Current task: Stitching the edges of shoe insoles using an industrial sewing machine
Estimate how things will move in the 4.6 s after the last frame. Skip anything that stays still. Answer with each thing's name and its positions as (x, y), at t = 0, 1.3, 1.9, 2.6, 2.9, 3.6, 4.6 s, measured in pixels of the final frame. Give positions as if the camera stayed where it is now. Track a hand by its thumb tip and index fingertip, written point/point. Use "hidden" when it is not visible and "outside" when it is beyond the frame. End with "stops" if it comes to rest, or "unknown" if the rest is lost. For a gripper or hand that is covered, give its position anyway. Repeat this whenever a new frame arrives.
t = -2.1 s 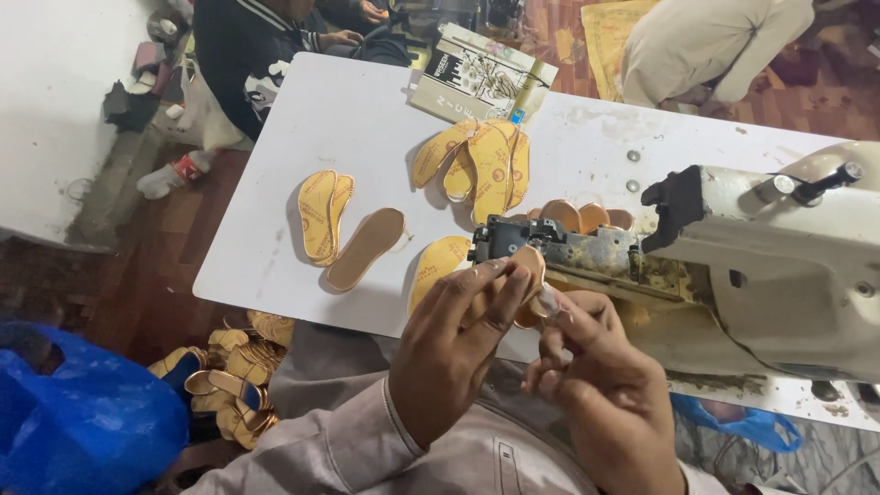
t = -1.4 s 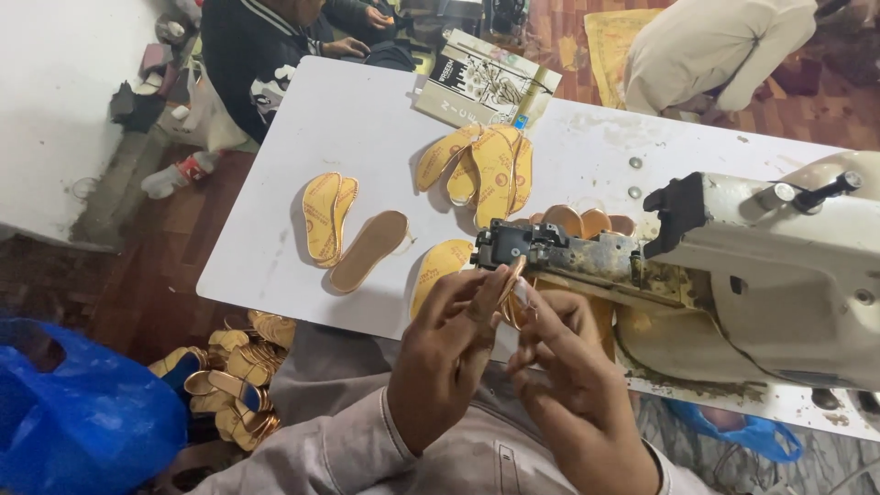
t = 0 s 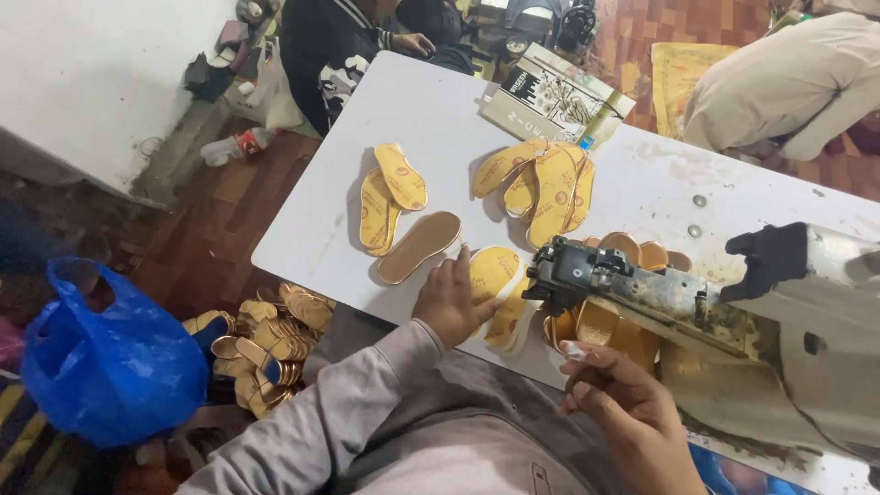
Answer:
yellow insole marked 25: (492, 275) (481, 277) (504, 289) (493, 287) (477, 275) (565, 353) (579, 267)
left hand: (502, 301)/(464, 244) (472, 267)/(486, 244) (509, 305)/(503, 255) (487, 293)/(495, 248) (466, 272)/(473, 226) (569, 369)/(579, 325) (586, 265)/(571, 240)
right hand: (584, 386)/(575, 360) (536, 327)/(519, 265) (537, 329)/(529, 315) (553, 359)/(572, 355) (571, 352)/(562, 332) (568, 372)/(539, 341) (760, 316)/(847, 218)

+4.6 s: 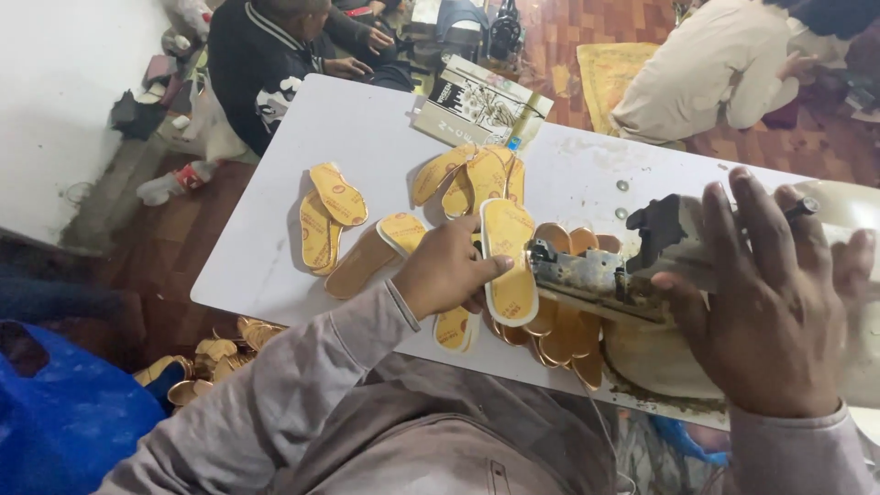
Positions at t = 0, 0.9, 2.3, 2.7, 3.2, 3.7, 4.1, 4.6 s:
yellow insole marked 25: (509, 261) (500, 218) (488, 283) (514, 279) (486, 228) (473, 238) (497, 245) (495, 291)
left hand: (512, 258)/(500, 237) (506, 224)/(481, 224) (524, 260)/(493, 248) (520, 288)/(483, 262) (489, 222)/(474, 223) (483, 243)/(461, 230) (517, 239)/(486, 242) (516, 269)/(480, 258)
right hand: (655, 283)/(708, 187) (652, 247)/(702, 175) (655, 239)/(705, 182) (655, 238)/(702, 180) (645, 237)/(694, 180) (650, 237)/(700, 177) stops

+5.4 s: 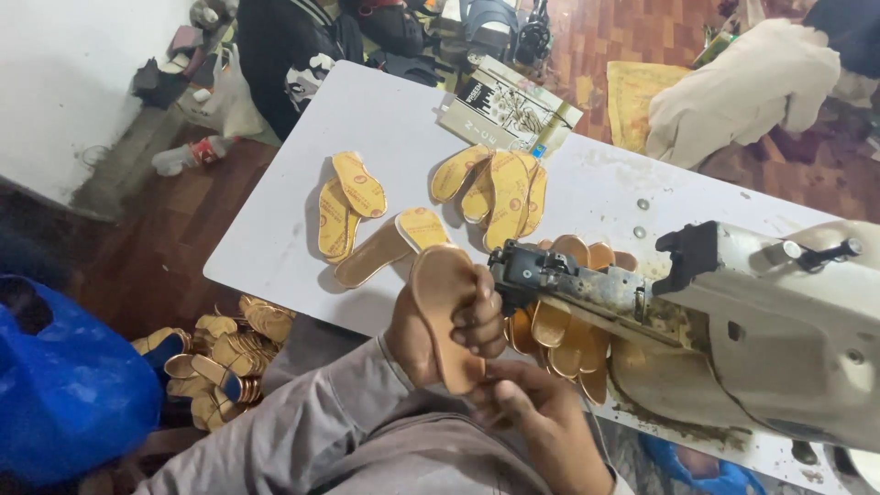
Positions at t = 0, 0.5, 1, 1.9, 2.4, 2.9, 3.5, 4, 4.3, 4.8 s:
yellow insole marked 25: (448, 316) (496, 352) (586, 342) hidden hidden hidden hidden hidden hidden hidden
yellow insole marked 18: (424, 231) (431, 244) (435, 243) (528, 364) (522, 278) (534, 267) (522, 228) (495, 239) (527, 265) (509, 282)
left hand: (448, 264)/(479, 298) (441, 285)/(440, 280) (434, 274)/(412, 244) (529, 367)/(525, 355) (521, 271)/(517, 256) (535, 261)/(509, 222) (525, 223)/(502, 227) (501, 252)/(465, 224) (541, 257)/(535, 240) (537, 267)/(511, 259)
right hand: (500, 383)/(473, 371) (536, 387)/(538, 408) (571, 374)/(560, 407) (552, 391)/(516, 387) (638, 368)/(648, 301) (692, 283)/(765, 195) (681, 276)/(751, 202) (692, 271)/(756, 202) (683, 275)/(750, 207) (690, 274)/(757, 205)

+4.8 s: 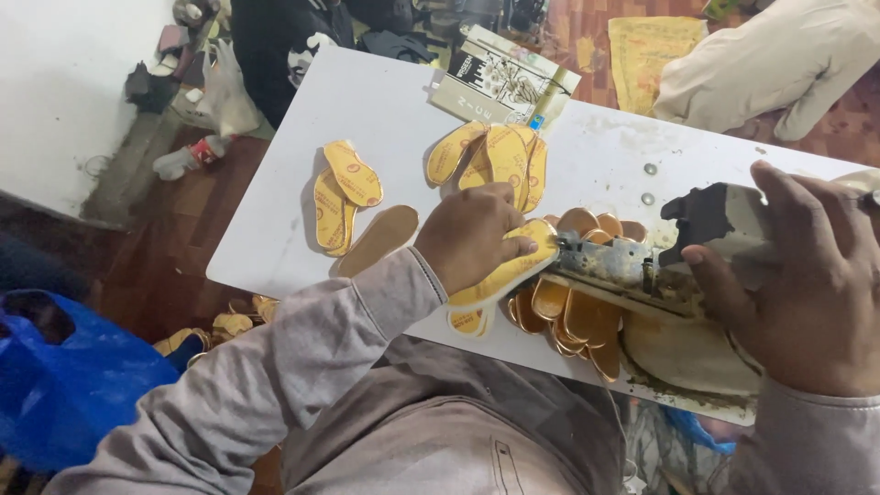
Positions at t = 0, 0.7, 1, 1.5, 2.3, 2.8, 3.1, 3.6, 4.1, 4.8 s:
yellow insole marked 18: (509, 265) (517, 229) (472, 227) (484, 225) (507, 274) (500, 199) (437, 187) (436, 232) stops
yellow white-edged insole: (469, 319) (469, 319) (469, 319) (469, 319) (469, 319) (469, 319) (469, 319) (463, 269) (417, 257) (364, 238)
left hand: (537, 248)/(509, 242) (524, 216)/(513, 214) (499, 224)/(494, 225) (499, 224)/(423, 151) (538, 261)/(493, 247) (504, 177)/(475, 209) (431, 206)/(425, 209) (497, 307)/(463, 255) (438, 286)/(399, 234) (381, 230)/(413, 240)
right hand: (695, 245)/(765, 167) (692, 244)/(762, 169) (695, 242)/(760, 170) (693, 243)/(762, 169) (693, 243)/(760, 168) (690, 243)/(760, 168) (688, 242)/(755, 172) (692, 245)/(757, 173) (698, 248)/(763, 173) (705, 255)/(788, 180)

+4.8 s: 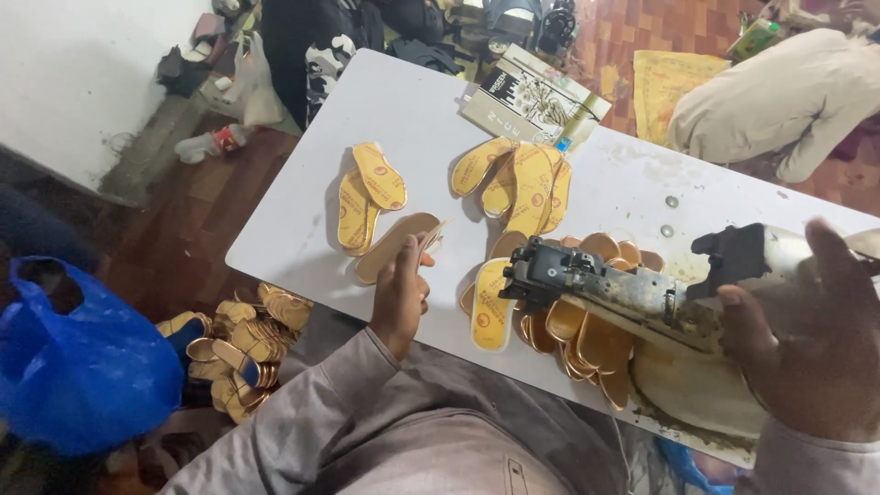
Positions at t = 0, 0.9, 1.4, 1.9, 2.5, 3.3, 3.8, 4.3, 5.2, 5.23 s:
yellow white-edged insole: (428, 245) (597, 330) (625, 377) hidden (725, 272) (630, 222) (577, 252) (653, 269) (613, 254) (614, 250)
left hand: (406, 237)/(435, 250) (547, 338)/(540, 311) (567, 382)/(568, 344) (554, 290)/(551, 273) (557, 271)/(543, 235) (533, 233)/(521, 235) (525, 253)/(450, 189) (560, 255)/(556, 251) (561, 248)/(552, 250) (562, 244)/(550, 247)
right hand: (731, 293)/(821, 227) (578, 365)/(547, 357) (569, 386)/(544, 375) (684, 363)/(754, 304) (732, 291)/(811, 212) (738, 288)/(806, 215) (742, 286)/(812, 215) (731, 285)/(804, 219) (740, 288)/(804, 219) (739, 288)/(804, 220)

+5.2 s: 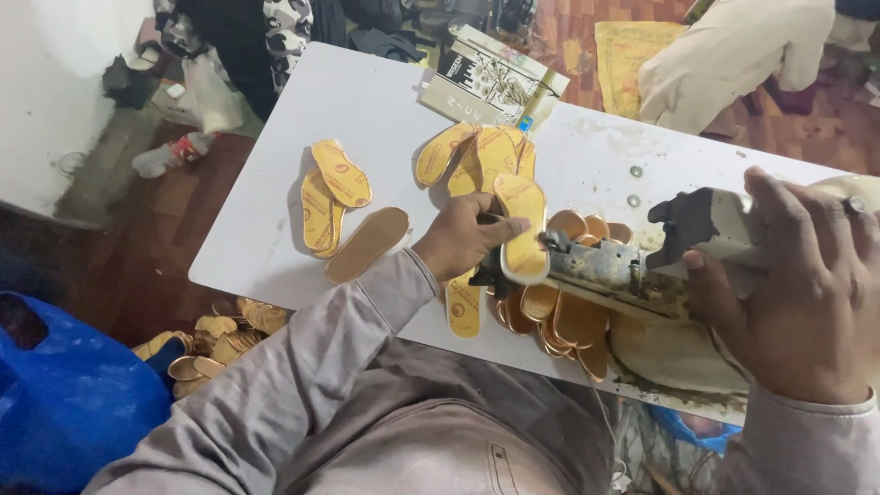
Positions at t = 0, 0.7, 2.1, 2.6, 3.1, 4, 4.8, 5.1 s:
yellow white-edged insole: (521, 228) (485, 230) (524, 238) (482, 350) (548, 311) hidden hidden hidden
yellow white-edged insole: (462, 307) (462, 307) (462, 307) (462, 307) (449, 266) (516, 371) (529, 259) (538, 255)
left hand: (527, 223)/(516, 226) (503, 230)/(485, 214) (525, 221)/(513, 206) (482, 370)/(475, 363) (468, 287)/(422, 235) (508, 344)/(502, 330) (524, 247)/(515, 231) (531, 251)/(504, 234)
right hand: (696, 250)/(752, 177) (699, 248)/(755, 179) (698, 249)/(756, 176) (493, 396)/(479, 390) (532, 351)/(548, 312) (534, 375)/(500, 351) (711, 311)/(816, 220) (679, 256)/(748, 157)

